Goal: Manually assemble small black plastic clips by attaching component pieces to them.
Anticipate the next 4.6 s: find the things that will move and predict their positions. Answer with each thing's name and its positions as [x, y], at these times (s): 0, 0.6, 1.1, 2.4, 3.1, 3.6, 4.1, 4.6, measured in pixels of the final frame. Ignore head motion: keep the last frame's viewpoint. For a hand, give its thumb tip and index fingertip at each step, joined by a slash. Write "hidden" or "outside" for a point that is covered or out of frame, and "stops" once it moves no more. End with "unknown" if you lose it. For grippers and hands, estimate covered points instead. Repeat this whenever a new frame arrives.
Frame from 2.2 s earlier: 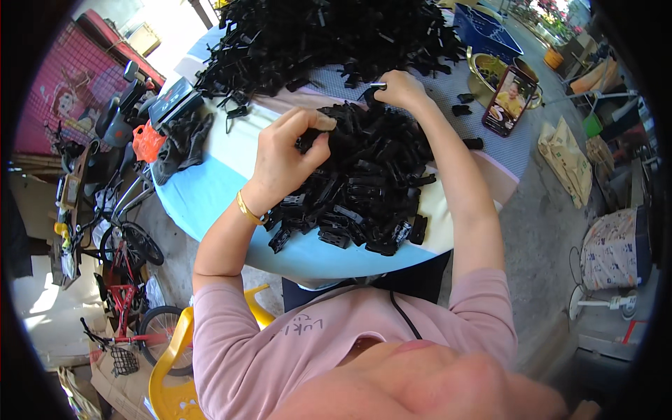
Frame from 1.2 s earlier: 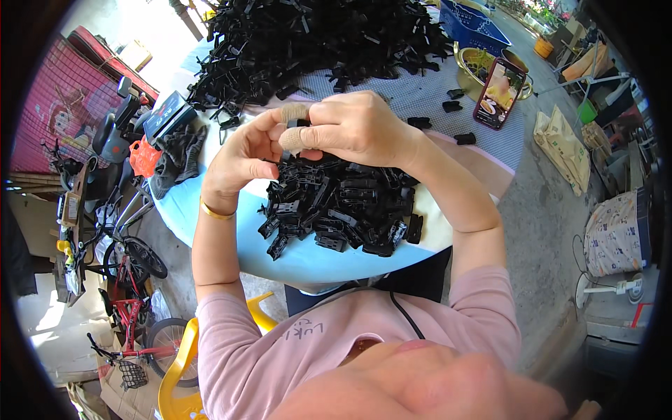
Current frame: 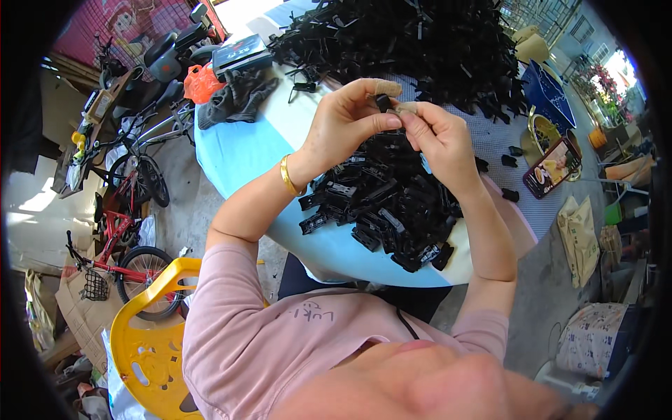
small metal tool with light blue handle: [422, 155] [424, 157] [424, 160] [419, 133] [439, 158] [470, 112] [457, 92] [411, 139]
black plastic clip: hidden hidden hidden hidden hidden hidden [439, 91] [392, 141]
left hand: [394, 123]/[396, 91] [400, 124]/[395, 105] [399, 128]/[396, 103] [393, 120]/[395, 99] [403, 131]/[398, 107] [414, 170]/[424, 124] [382, 87]/[388, 71] [376, 135]/[410, 118]
right hand: [405, 116]/[394, 113] [408, 116]/[401, 123] [402, 118]/[394, 123] [414, 115]/[408, 117] [418, 112]/[413, 114] [465, 112]/[475, 110] [450, 97]/[449, 77] [412, 132]/[404, 114]

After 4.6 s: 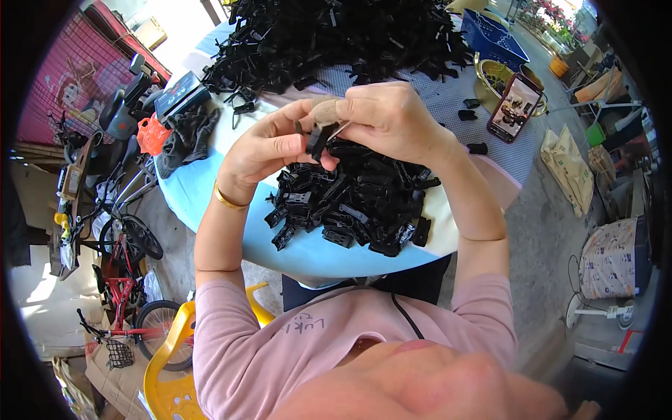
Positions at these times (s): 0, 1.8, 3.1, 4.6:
small metal tool with light blue handle: [338, 130] [328, 103] [358, 152] hidden
black plastic clip: hidden [282, 89] [301, 110] hidden
left hand: [297, 141]/[335, 110] [284, 102]/[284, 76] [318, 120]/[311, 96] [306, 152]/[330, 89]
right hand: [339, 123]/[320, 110] [320, 118]/[321, 111] [323, 111]/[314, 117] [323, 139]/[322, 136]

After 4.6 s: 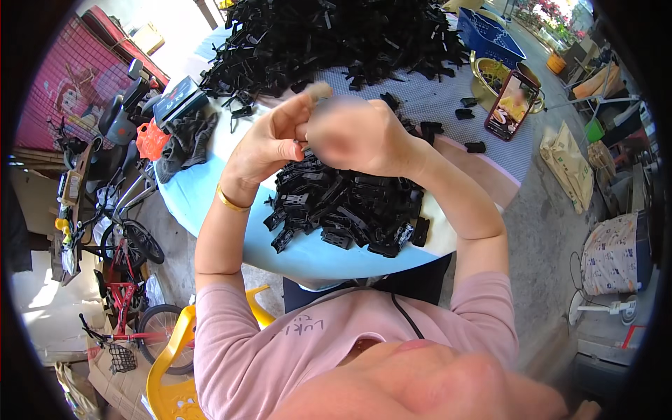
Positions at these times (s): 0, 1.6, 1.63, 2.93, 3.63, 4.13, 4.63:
small metal tool with light blue handle: hidden [359, 144] [359, 145] [342, 104] [359, 143] [359, 149] [399, 81]
black plastic clip: hidden hidden hidden [316, 120] [305, 107] [305, 115] hidden
left hand: [305, 153]/[328, 91] [314, 115]/[310, 92] [314, 115]/[309, 92] [303, 113]/[320, 91] [320, 118]/[311, 91] [317, 122]/[309, 105] [357, 153]/[352, 107]
right hand: [321, 141]/[320, 138] [328, 103]/[327, 110] [328, 103]/[328, 111] [324, 121]/[329, 109] [328, 108]/[319, 112] [327, 109]/[319, 116] [400, 83]/[401, 79]

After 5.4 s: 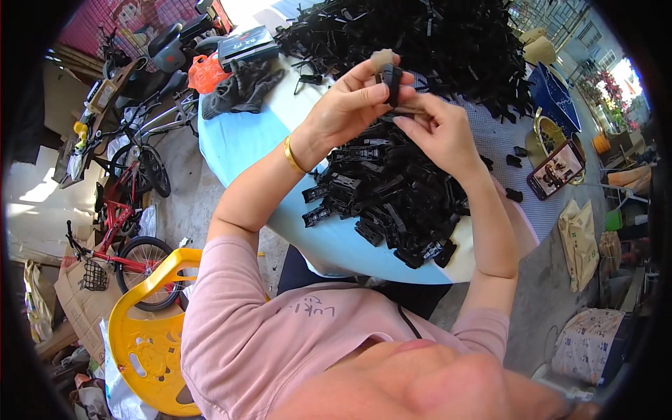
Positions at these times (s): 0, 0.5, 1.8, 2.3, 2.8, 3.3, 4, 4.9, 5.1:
small metal tool with light blue handle: [410, 113] [419, 121] [433, 154] [425, 158] [470, 90] [441, 90] [443, 83] [424, 87] [414, 96]
black plastic clip: [391, 84] [401, 97] hidden hidden hidden hidden hidden hidden hidden
black plastic clip: hidden hidden [400, 101] [394, 104] [415, 135] hidden hidden hidden hidden
black plastic clip: hidden hidden hidden hidden hidden [428, 94] [430, 96] [376, 78] [389, 79]
left hand: [381, 88]/[399, 60] [403, 115]/[398, 88] [406, 118]/[411, 85] [404, 117]/[405, 94] [422, 157]/[437, 116] [402, 115]/[412, 104] [384, 83]/[390, 78] [369, 82]/[379, 62] [386, 100]/[383, 49]
right hand: [402, 119]/[404, 111] [415, 104]/[410, 109] [420, 101]/[409, 105] [411, 111]/[400, 116] [462, 91]/[466, 77] [440, 95]/[445, 93] [443, 88]/[446, 85] [410, 89]/[413, 83] [417, 101]/[418, 95]

